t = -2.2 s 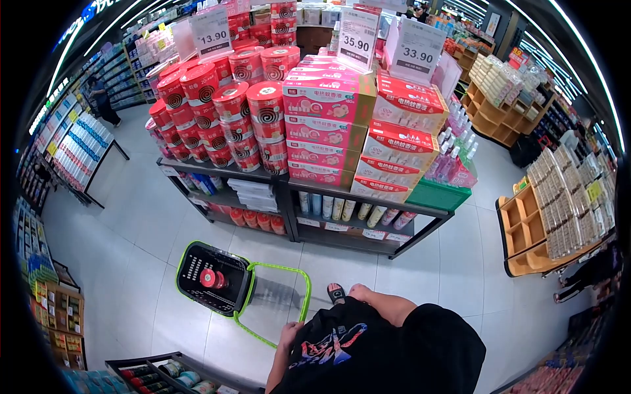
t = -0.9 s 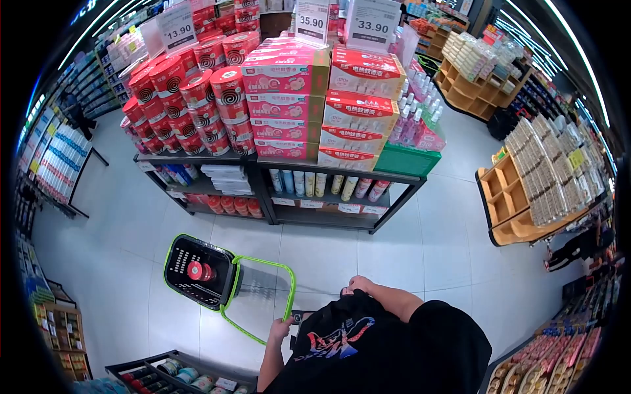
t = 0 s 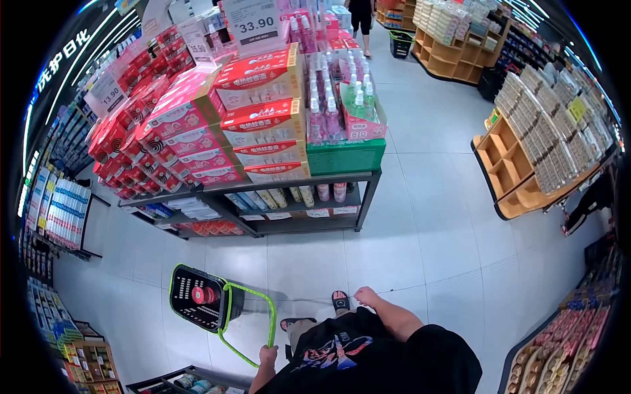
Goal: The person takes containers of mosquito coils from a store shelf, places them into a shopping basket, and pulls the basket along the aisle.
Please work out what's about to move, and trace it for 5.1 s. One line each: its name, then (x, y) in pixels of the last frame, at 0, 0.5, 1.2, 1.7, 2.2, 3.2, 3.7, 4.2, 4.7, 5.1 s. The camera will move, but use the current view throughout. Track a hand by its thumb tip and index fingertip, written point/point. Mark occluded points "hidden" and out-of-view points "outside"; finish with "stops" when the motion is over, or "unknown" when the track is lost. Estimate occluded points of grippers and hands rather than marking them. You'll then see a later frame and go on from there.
left hand: (276, 347)/(272, 349) (292, 337)/(290, 341) (293, 339)/(292, 343) (294, 337)/(292, 341) stops
right hand: (355, 297)/(357, 298) (371, 311)/(372, 309) (367, 299)/(367, 299) (367, 299)/(366, 299) (366, 299)/(365, 300) (364, 298)/(363, 299) stops

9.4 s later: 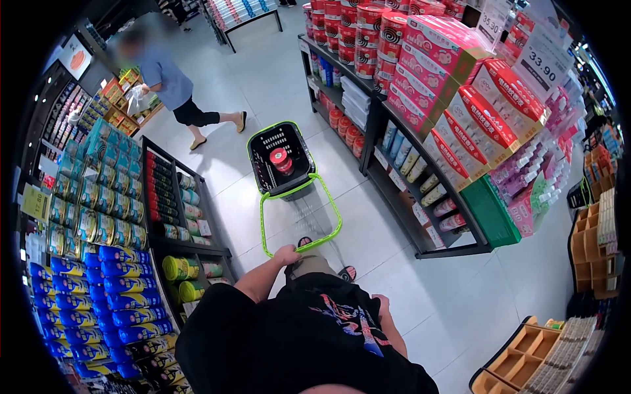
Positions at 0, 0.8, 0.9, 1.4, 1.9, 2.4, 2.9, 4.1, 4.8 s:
black shopping basket with green handle: (283, 163) (273, 161) (271, 161) (258, 156) (252, 152) (251, 123) (247, 100) (250, 59) (269, 47)
left hand: (299, 256)/(294, 254) (294, 257)/(289, 254) (293, 256)/(288, 254) (282, 246)/(280, 244) (271, 242)/(270, 241) (257, 201)/(254, 203) (224, 167)/(224, 166) (207, 98)/(208, 97) (219, 70)/(221, 70)
right hand: (371, 298)/(373, 299) (364, 288)/(364, 288) (363, 283)/(362, 282) (337, 267)/(338, 269) (315, 215)/(315, 220) (299, 178)/(301, 180) (274, 152)/(276, 156) (245, 97)/(246, 98) (254, 83)/(254, 85)

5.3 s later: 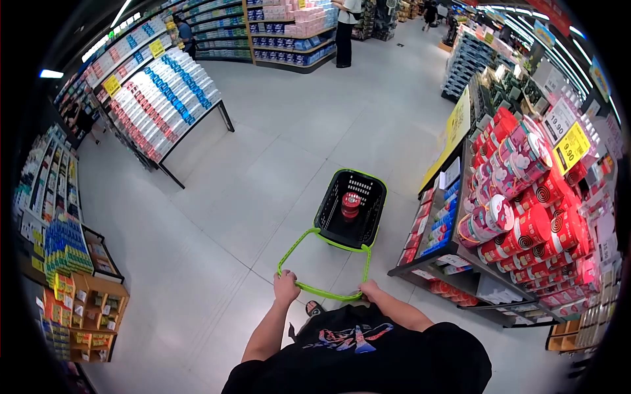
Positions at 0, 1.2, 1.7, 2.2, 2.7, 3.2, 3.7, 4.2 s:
black shopping basket with green handle: (350, 211) (378, 132) (387, 108) (404, 93) (417, 87) (419, 79) (431, 87) (443, 88)
left hand: (295, 285)/(295, 280) (339, 167)/(339, 165) (349, 132)/(349, 131) (366, 100)/(366, 97) (387, 92)/(381, 91) (391, 70)/(388, 70) (415, 26)/(418, 26) unknown
right hand: (359, 286)/(359, 287) (385, 196)/(385, 198) (387, 157)/(387, 160) (393, 128)/(392, 129) (409, 117)/(409, 118) (402, 102)/(401, 103) (412, 97)/(411, 99) (421, 94)/(420, 96)

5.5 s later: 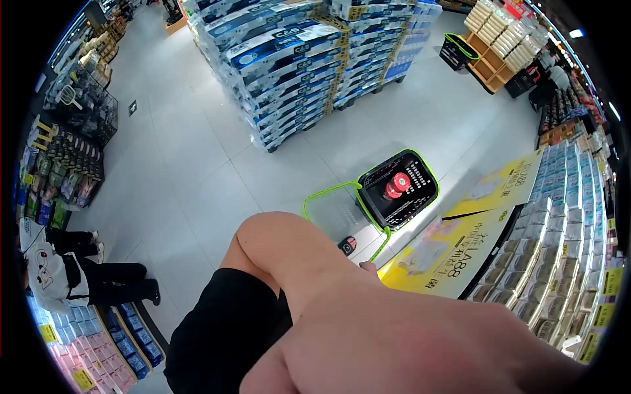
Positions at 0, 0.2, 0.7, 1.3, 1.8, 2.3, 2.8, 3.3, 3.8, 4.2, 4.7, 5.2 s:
black shopping basket with green handle: (396, 190) (409, 185) (423, 181) (417, 172) (413, 167) (412, 165) (415, 163) stops
right hand: (362, 261)/(361, 263) (375, 253)/(374, 255) (389, 248)/(387, 251) (383, 240)/(381, 243) (380, 236)/(377, 239) (382, 234)/(380, 237) (386, 232)/(383, 235) stops

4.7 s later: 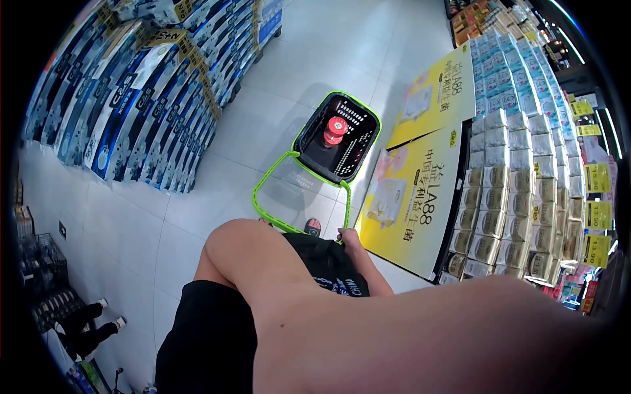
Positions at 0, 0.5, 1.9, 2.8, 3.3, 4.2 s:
black shopping basket with green handle: (335, 139) (336, 139) (323, 143) (323, 134) (363, 101) (388, 65)
right hand: (339, 228)/(338, 233) (339, 229)/(338, 233) (329, 229)/(330, 231) (333, 227)/(335, 228) (362, 190)/(364, 192) (394, 139)/(394, 142)

